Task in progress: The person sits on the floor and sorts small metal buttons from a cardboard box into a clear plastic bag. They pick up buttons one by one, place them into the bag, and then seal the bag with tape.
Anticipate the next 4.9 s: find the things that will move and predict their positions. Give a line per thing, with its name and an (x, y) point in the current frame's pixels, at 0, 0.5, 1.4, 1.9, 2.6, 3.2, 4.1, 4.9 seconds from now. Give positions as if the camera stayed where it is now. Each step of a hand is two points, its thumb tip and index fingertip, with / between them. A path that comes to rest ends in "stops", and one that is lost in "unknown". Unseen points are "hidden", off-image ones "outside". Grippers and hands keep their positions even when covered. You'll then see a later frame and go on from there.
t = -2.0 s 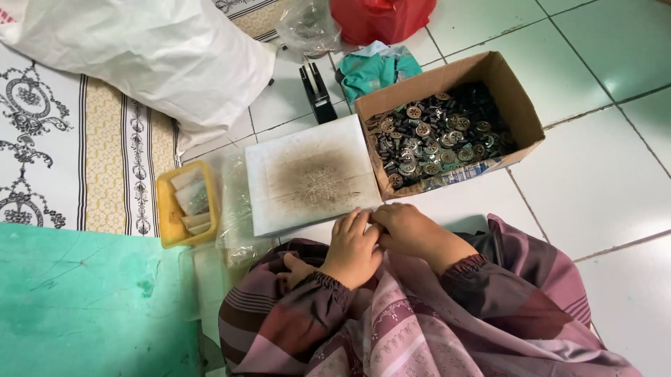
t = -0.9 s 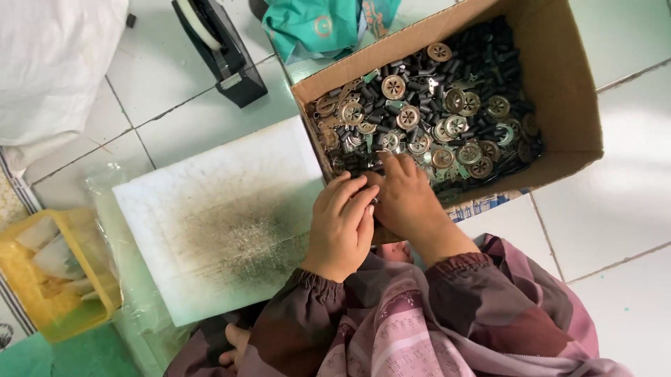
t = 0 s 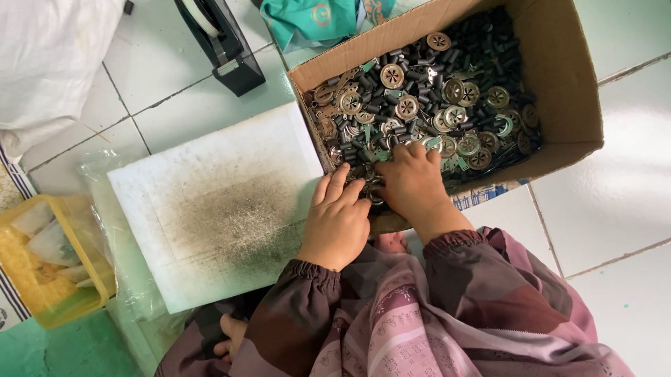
flat curved metal plate: hidden hidden hidden (293, 191) (281, 199) stops
left hand: (365, 211)/(365, 208) (369, 212)/(366, 206) (242, 187)/(241, 167) (273, 191)/(273, 188) (384, 236)/(382, 232) (384, 235)/(381, 231) (252, 197)/(241, 187) (272, 207)/(255, 180)
right hand: (385, 191)/(383, 171) (398, 166)/(397, 155) (296, 187)/(293, 189) (300, 200)/(296, 192) (369, 173)/(361, 150) (373, 143)/(383, 129) (308, 196)/(305, 192) (301, 201)/(298, 189)

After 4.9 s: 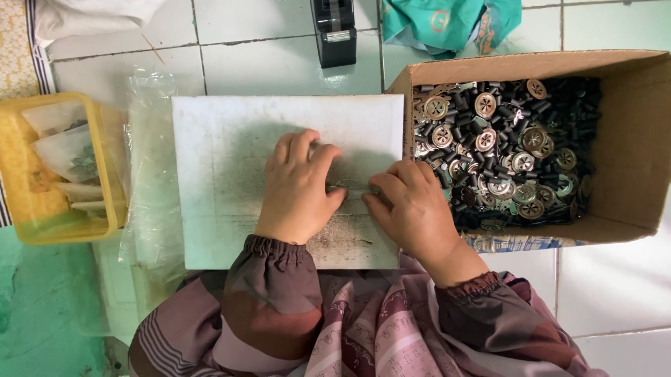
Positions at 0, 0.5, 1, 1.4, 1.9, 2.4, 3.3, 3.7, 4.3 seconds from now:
left hand: (337, 191)/(333, 158) (400, 192)/(416, 171) (449, 252)/(454, 224) (424, 250)/(432, 222) (454, 267)/(448, 237) (457, 278)/(463, 230) (440, 264)/(433, 221) (441, 258)/(430, 225) (457, 250)/(451, 226)
right hand: (371, 194)/(374, 182) (399, 190)/(398, 173) (501, 156)/(538, 134) (436, 189)/(444, 158) (552, 188)/(559, 176) (512, 151)/(517, 138) (496, 176)/(491, 182) (489, 147)/(494, 138) (486, 149)/(486, 144)

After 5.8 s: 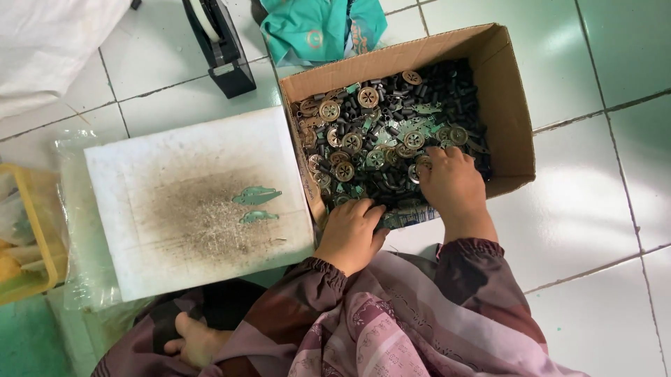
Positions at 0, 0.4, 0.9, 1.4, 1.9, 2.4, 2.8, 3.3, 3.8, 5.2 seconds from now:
flat curved metal plate: hidden hidden hidden hidden (317, 191) (265, 223) (264, 218) stops
left hand: (385, 229)/(382, 209) (388, 233)/(381, 209) (387, 233)/(379, 206) (386, 232)/(380, 202) (310, 241)/(304, 223) (267, 264)/(257, 238) (364, 239)/(366, 220) (379, 219)/(375, 191) (385, 233)/(374, 204) (384, 232)/(380, 202)
right hand: (420, 171)/(431, 154) (383, 187)/(372, 166) (448, 167)/(456, 146) (444, 172)/(437, 164) (332, 196)/(324, 185) (275, 223)/(273, 219) (429, 203)/(420, 191) (457, 154)/(461, 138) (396, 167)/(395, 150) (410, 176)/(417, 161)

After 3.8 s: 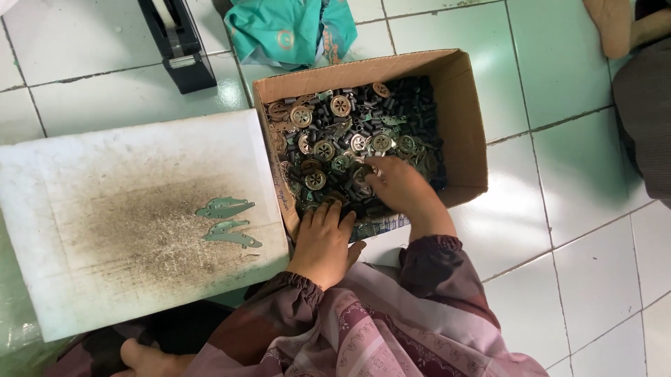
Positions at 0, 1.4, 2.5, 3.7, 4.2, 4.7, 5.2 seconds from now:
flat curved metal plate: hidden (385, 176) (244, 246) (234, 232) stops
left hand: (363, 244)/(351, 213) (362, 242)/(357, 211) (229, 268)/(223, 247) (367, 236)/(357, 211) (367, 234)/(356, 203) (361, 238)/(354, 207) (362, 235)/(354, 204)
right hand: (372, 176)/(368, 159) (384, 185)/(388, 171) (265, 240)/(250, 240) (378, 157)/(386, 154) (381, 161)/(381, 157) (386, 160)/(379, 147) (377, 158)/(375, 153)

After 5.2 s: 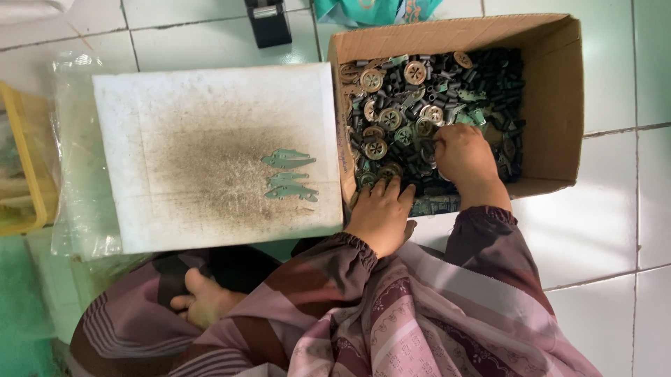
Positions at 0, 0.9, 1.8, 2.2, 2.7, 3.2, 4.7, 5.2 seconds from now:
left hand: (413, 220)/(409, 186) (279, 236)/(277, 209) (421, 201)/(413, 181) (424, 214)/(414, 190) (420, 214)/(411, 191) (422, 210)/(413, 183) stops
right hand: (440, 143)/(438, 138) (289, 206)/(287, 204) (484, 152)/(494, 137) (445, 154)/(439, 141) (465, 163)/(461, 153) (437, 170)/(438, 163) (474, 145)/(475, 128) (470, 147)/(479, 136)

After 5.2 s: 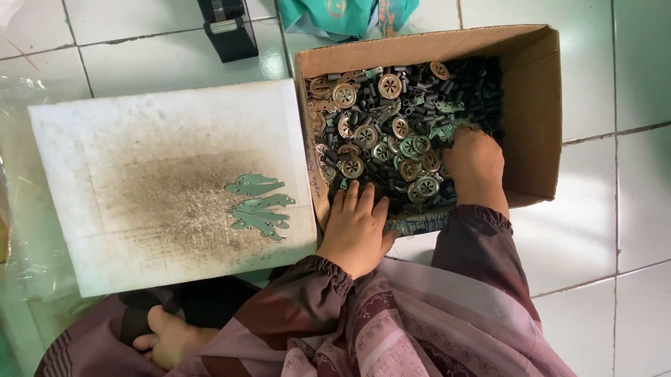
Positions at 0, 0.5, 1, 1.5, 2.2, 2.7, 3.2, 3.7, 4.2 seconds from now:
flat curved metal plate: hidden (402, 137) (246, 194) stops
left hand: (395, 231)/(384, 202) (384, 218)/(382, 189) (230, 239)/(232, 210) (345, 245)/(351, 222) (387, 244)/(385, 215) (388, 251)/(385, 217) (390, 250)/(388, 215) stops
right hand: (449, 156)/(458, 145) (413, 147)/(411, 133) (266, 195)/(256, 189) (488, 197)/(490, 180) (452, 160)/(468, 151) (447, 159)/(453, 152) (417, 152)/(410, 138) (449, 148)/(452, 141) (444, 145)/(448, 126)

